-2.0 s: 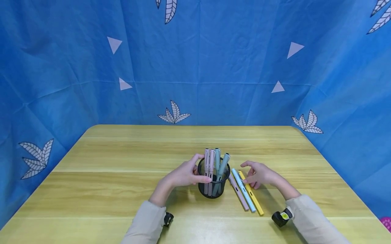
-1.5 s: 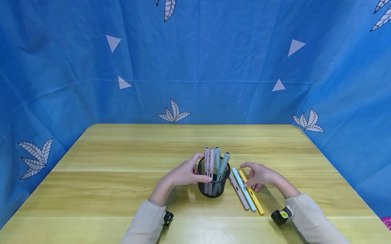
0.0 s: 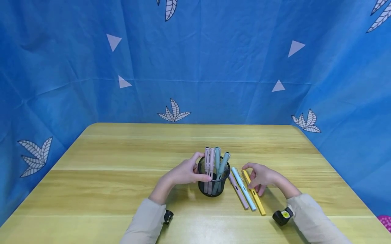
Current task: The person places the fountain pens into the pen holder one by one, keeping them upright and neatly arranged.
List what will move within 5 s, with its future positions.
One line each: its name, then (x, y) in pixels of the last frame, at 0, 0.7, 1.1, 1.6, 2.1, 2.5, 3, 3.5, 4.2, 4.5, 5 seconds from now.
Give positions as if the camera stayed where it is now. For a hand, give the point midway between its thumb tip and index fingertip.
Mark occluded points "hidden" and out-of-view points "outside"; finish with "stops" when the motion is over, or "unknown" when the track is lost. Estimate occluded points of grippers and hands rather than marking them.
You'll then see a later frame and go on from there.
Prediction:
yellow fountain pen: (254, 192) (251, 186) (249, 181) (247, 171) (244, 165) (243, 162) (244, 156) (239, 152) (234, 155) (229, 161) (224, 168)
right hand: (245, 177) (245, 171) (245, 168) (245, 159) (246, 150) (247, 145) (249, 140) (248, 136) (241, 139) (235, 143) (233, 149)

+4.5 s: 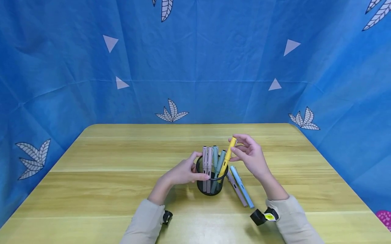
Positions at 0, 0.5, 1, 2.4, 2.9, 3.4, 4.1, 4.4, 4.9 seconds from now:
yellow fountain pen: (227, 160) (222, 167) (219, 171) (217, 173) stops
right hand: (232, 142) (230, 148) (227, 152) (228, 151) (230, 153) (232, 156) (232, 159) (233, 161) (235, 164)

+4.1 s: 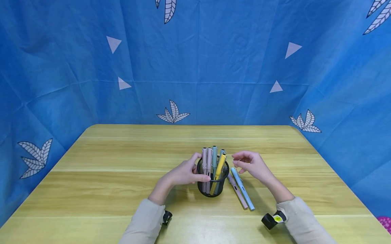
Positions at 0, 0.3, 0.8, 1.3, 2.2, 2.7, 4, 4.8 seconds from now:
right hand: (233, 160) (234, 162) (236, 165) (237, 168) (239, 173) stops

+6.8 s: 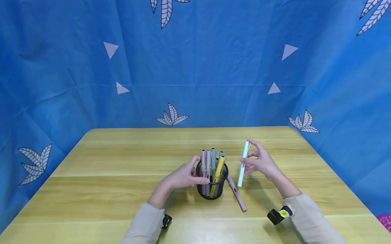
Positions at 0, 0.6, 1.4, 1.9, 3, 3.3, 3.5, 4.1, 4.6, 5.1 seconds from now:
light blue fountain pen: (244, 163) (243, 162) (240, 159) (240, 154) (232, 155) (231, 157) (230, 159) (225, 165) (222, 171) (221, 172)
right hand: (245, 149) (245, 147) (241, 144) (244, 139) (237, 141) (236, 142) (235, 144) (229, 150) (226, 154) (225, 157)

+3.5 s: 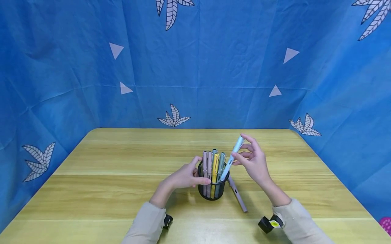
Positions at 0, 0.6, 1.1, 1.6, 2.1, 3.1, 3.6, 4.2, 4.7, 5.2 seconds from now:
light blue fountain pen: (232, 159) (227, 165) (224, 171) (223, 172) (221, 174) stops
right hand: (237, 144) (231, 150) (228, 154) (227, 156) (225, 157) (229, 157) (232, 157) (234, 160) (232, 164) (233, 167)

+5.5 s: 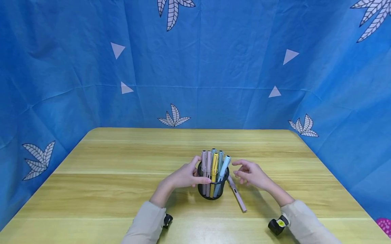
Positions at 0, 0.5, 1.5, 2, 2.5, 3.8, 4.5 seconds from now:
lilac fountain pen: (236, 192) (236, 192) (236, 192) (237, 192) (237, 192) (242, 184) (244, 175)
right hand: (234, 168) (233, 172) (232, 179) (231, 178) (232, 181) (236, 170) (241, 161)

